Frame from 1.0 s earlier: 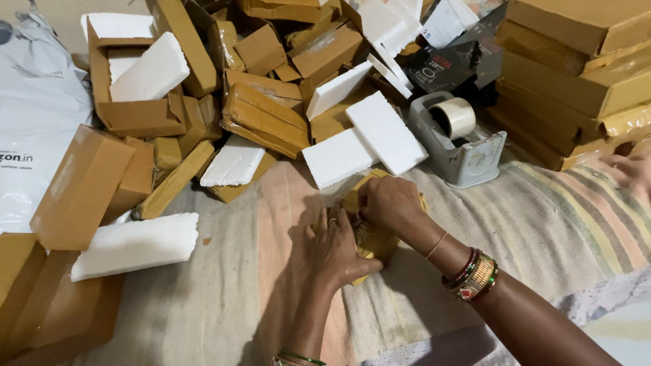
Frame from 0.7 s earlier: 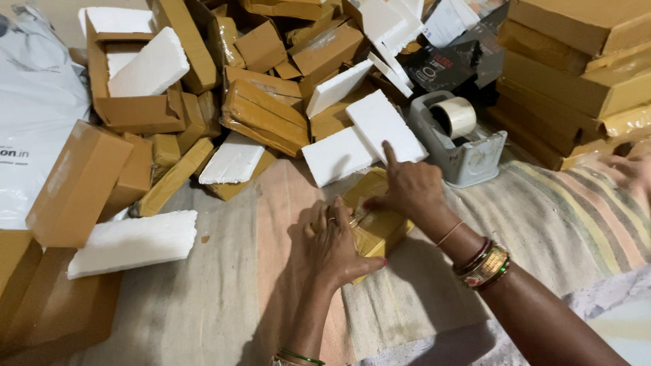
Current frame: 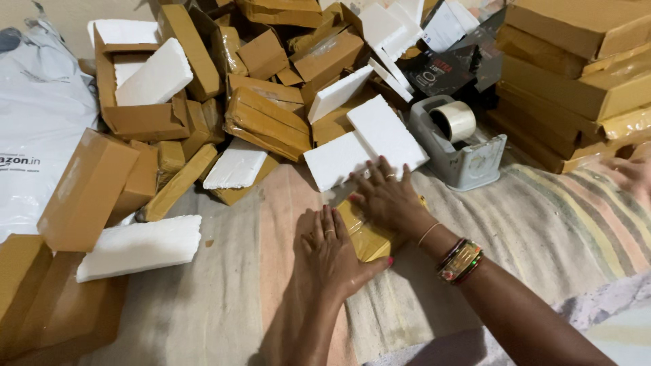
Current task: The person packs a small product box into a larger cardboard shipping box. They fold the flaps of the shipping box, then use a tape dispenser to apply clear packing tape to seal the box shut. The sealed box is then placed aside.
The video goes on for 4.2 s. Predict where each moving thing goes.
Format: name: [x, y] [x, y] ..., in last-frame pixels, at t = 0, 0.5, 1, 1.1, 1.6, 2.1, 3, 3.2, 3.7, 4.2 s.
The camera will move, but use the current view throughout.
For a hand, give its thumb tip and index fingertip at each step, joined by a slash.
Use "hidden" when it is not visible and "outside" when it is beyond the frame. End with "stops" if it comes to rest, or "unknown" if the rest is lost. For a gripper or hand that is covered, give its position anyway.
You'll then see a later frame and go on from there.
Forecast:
small taped yellow-brown cardboard box: [374, 224] [362, 223] [343, 206] [347, 213] [342, 214] [345, 218] hidden hidden hidden hidden
left hand: [385, 266]/[331, 210] [386, 259]/[308, 239] [274, 226]/[263, 210] [289, 229]/[282, 218] [305, 231]/[291, 219] [301, 235]/[286, 228] [302, 238]/[296, 225] [303, 239]/[296, 224] [304, 239]/[297, 226] [309, 240]/[306, 230]
right hand: [350, 198]/[352, 173] [365, 196]/[399, 191] [379, 203]/[369, 182] [390, 208]/[375, 198] [370, 227]/[366, 188] [388, 252]/[359, 187] unknown

